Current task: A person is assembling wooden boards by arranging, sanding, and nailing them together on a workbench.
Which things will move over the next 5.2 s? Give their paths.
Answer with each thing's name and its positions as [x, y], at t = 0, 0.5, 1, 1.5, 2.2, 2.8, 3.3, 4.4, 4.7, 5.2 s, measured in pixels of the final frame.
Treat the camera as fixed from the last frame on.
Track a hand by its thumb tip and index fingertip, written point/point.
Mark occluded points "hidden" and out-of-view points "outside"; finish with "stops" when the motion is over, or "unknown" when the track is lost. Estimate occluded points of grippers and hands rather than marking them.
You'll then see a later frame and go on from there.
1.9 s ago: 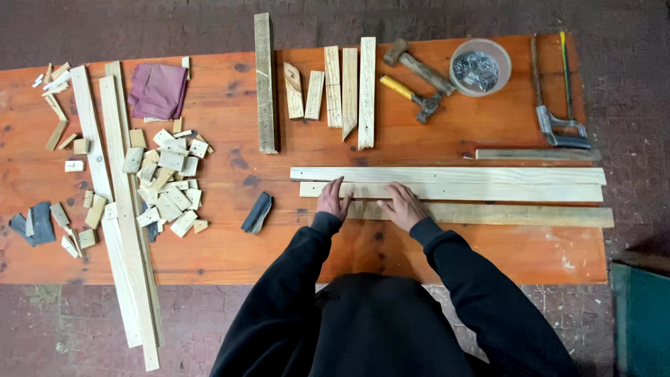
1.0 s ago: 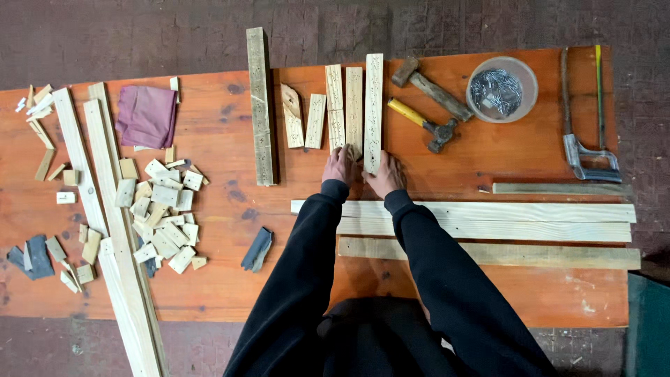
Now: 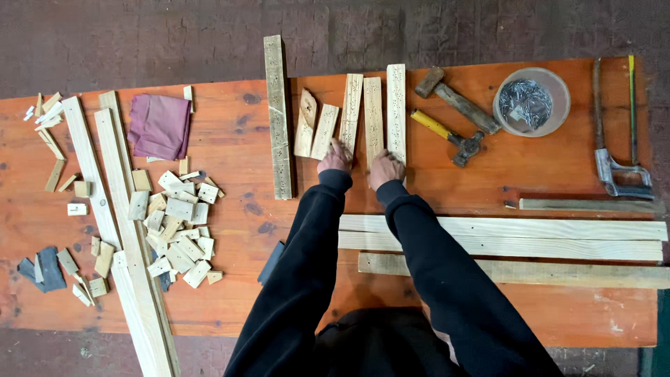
short square-ended board with a crack across it: [351, 115] [351, 122] [333, 184] [307, 253] [280, 271] [248, 269] [256, 273] [253, 269] stops
short board with a pointed end: [374, 121] [379, 127] [370, 175] [349, 232] [333, 252] [309, 259] [304, 262] [298, 252] stops
left hand: [346, 164]/[333, 139] [353, 166]/[336, 152] [340, 224]/[329, 212] [316, 286]/[302, 271] [296, 306]/[275, 292] [271, 303]/[249, 282] [275, 309]/[257, 287] [272, 302]/[248, 278] stops
right hand: [369, 173]/[384, 157] [373, 174]/[393, 165] [355, 234]/[378, 227] [337, 295]/[358, 287] [324, 318]/[349, 302] [285, 321]/[316, 303] [276, 322]/[306, 308] [270, 307]/[298, 300] stops

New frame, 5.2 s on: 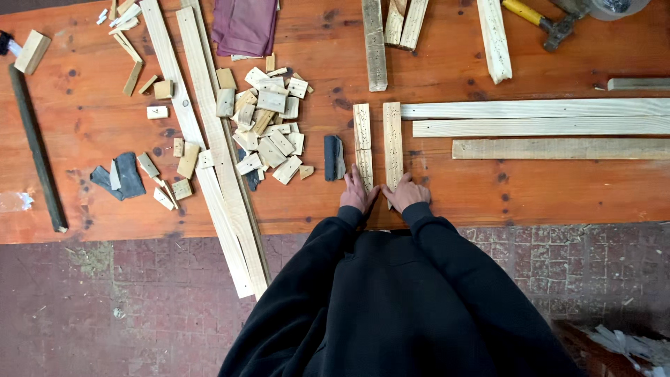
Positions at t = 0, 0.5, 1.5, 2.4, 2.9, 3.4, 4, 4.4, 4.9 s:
small yellowish wood strip: [262, 121] [262, 121] [262, 121] [262, 121] [274, 122] [292, 147] [351, 140] [378, 120] [377, 111]
left hand: [380, 185]/[353, 163] [373, 183]/[352, 169] [290, 161]/[278, 153] [278, 135]/[265, 132] [280, 134]/[269, 133] [281, 160]/[279, 144] [334, 151]/[336, 137] [364, 131]/[360, 118] [361, 123]/[361, 110]
right hand: [385, 183]/[410, 176] [395, 178]/[415, 167] [331, 177]/[340, 177] [305, 173]/[314, 174] [304, 172]/[316, 175] [315, 157]/[319, 146] [370, 145]/[372, 131] [392, 126]/[396, 113] [393, 115]/[394, 102]

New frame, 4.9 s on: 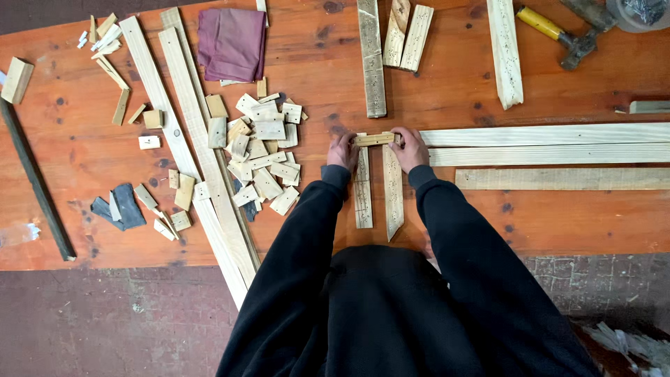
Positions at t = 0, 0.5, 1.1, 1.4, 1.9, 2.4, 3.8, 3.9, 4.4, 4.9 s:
small yellowish wood strip: [374, 139] [373, 137] [376, 137] [369, 145] [327, 164] [322, 164] [317, 163] stops
small pale wood strip with holes: [267, 160] [267, 160] [267, 160] [267, 160] [267, 160] [267, 160] [340, 148] [352, 146] [372, 138] [371, 138]
left hand: [357, 147]/[357, 135] [358, 146]/[354, 129] [359, 144]/[358, 132] [353, 154]/[352, 142] [312, 174]/[310, 165] [263, 195]/[259, 184] [322, 158]/[320, 146] [334, 155]/[333, 143] [356, 149]/[353, 137] [355, 149]/[352, 137]
right hand: [390, 145]/[391, 131] [389, 142]/[391, 128] [391, 142]/[393, 128] [387, 148]/[388, 135] [340, 168]/[339, 157] [306, 178]/[306, 169] [358, 162]/[359, 147] [369, 159]/[373, 145] [389, 153]/[391, 138] [389, 152]/[392, 137]

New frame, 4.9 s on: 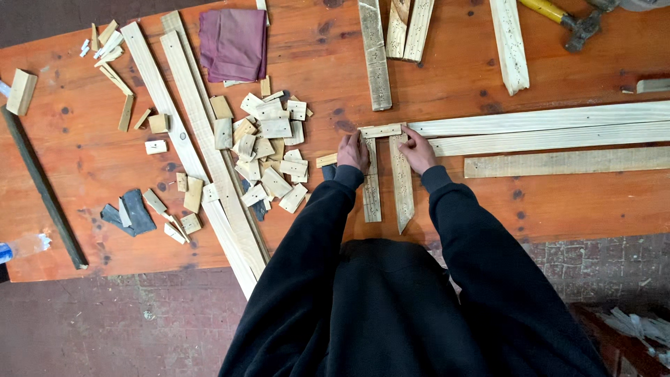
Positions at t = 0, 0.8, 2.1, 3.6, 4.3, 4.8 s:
small pale wood strip with holes: [380, 131] [380, 130] [379, 129] [397, 119] stops
left hand: [364, 143]/[361, 130] [368, 138]/[365, 123] [367, 137]/[363, 124] [401, 156]/[397, 140] [533, 103]/[532, 94] outside/[668, 14]
right hand: [399, 144]/[402, 129] [387, 144]/[397, 119] [393, 134]/[393, 119] [433, 161]/[442, 143] [586, 112]/[595, 99] outside

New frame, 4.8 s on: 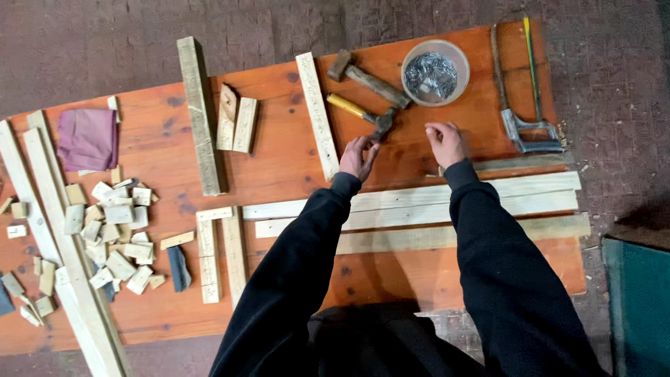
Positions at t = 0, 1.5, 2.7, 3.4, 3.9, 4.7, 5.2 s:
yellow-handled hammer: [365, 115] [365, 115] [338, 130] [347, 134] [374, 161] [380, 200] [379, 203]
small metal nail: hidden hidden [342, 173] [332, 179] [338, 181] [346, 196] [338, 205]
left hand: [376, 142]/[377, 137] [377, 122]/[373, 121] [346, 172]/[343, 173] [339, 176]/[336, 177] [345, 179]/[344, 179] [353, 195]/[350, 194] [349, 207]/[344, 203]
right hand: [428, 129]/[426, 125] [395, 99]/[399, 97] [351, 141]/[357, 132] [354, 145]/[361, 136] [366, 161]/[373, 156] [374, 198]/[381, 190] [368, 209]/[374, 210]

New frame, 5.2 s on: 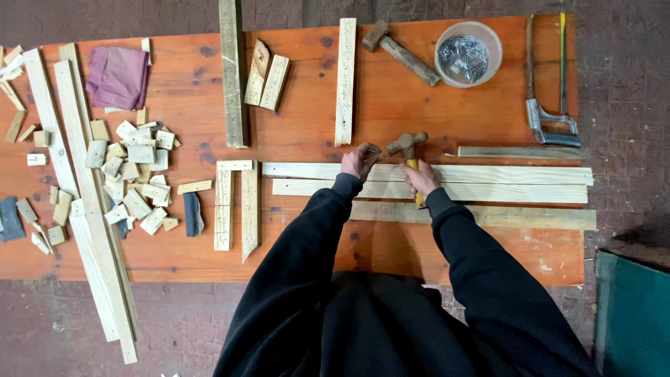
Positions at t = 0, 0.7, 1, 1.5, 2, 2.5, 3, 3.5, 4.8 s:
yellow-handled hammer: [412, 163] [303, 170] [244, 176] [214, 177] [214, 174] [212, 173] [215, 172] [214, 174] [205, 177]
small metal nail: [374, 153] [267, 172] [220, 171] stops
left hand: [384, 158]/[380, 153] [277, 172]/[274, 170] [227, 172]/[224, 170] [223, 167]/[218, 165] [223, 169]/[220, 167] [221, 167]/[217, 166] [219, 166]/[217, 164] [223, 167]/[222, 164] [224, 169]/[223, 165]
right hand: [401, 165]/[405, 168] [299, 178]/[311, 180] [239, 184]/[256, 186] [210, 184]/[228, 182] [210, 181]/[227, 178] [209, 180]/[224, 179] [211, 181]/[227, 180] [211, 181]/[226, 181] [203, 183]/[219, 179]

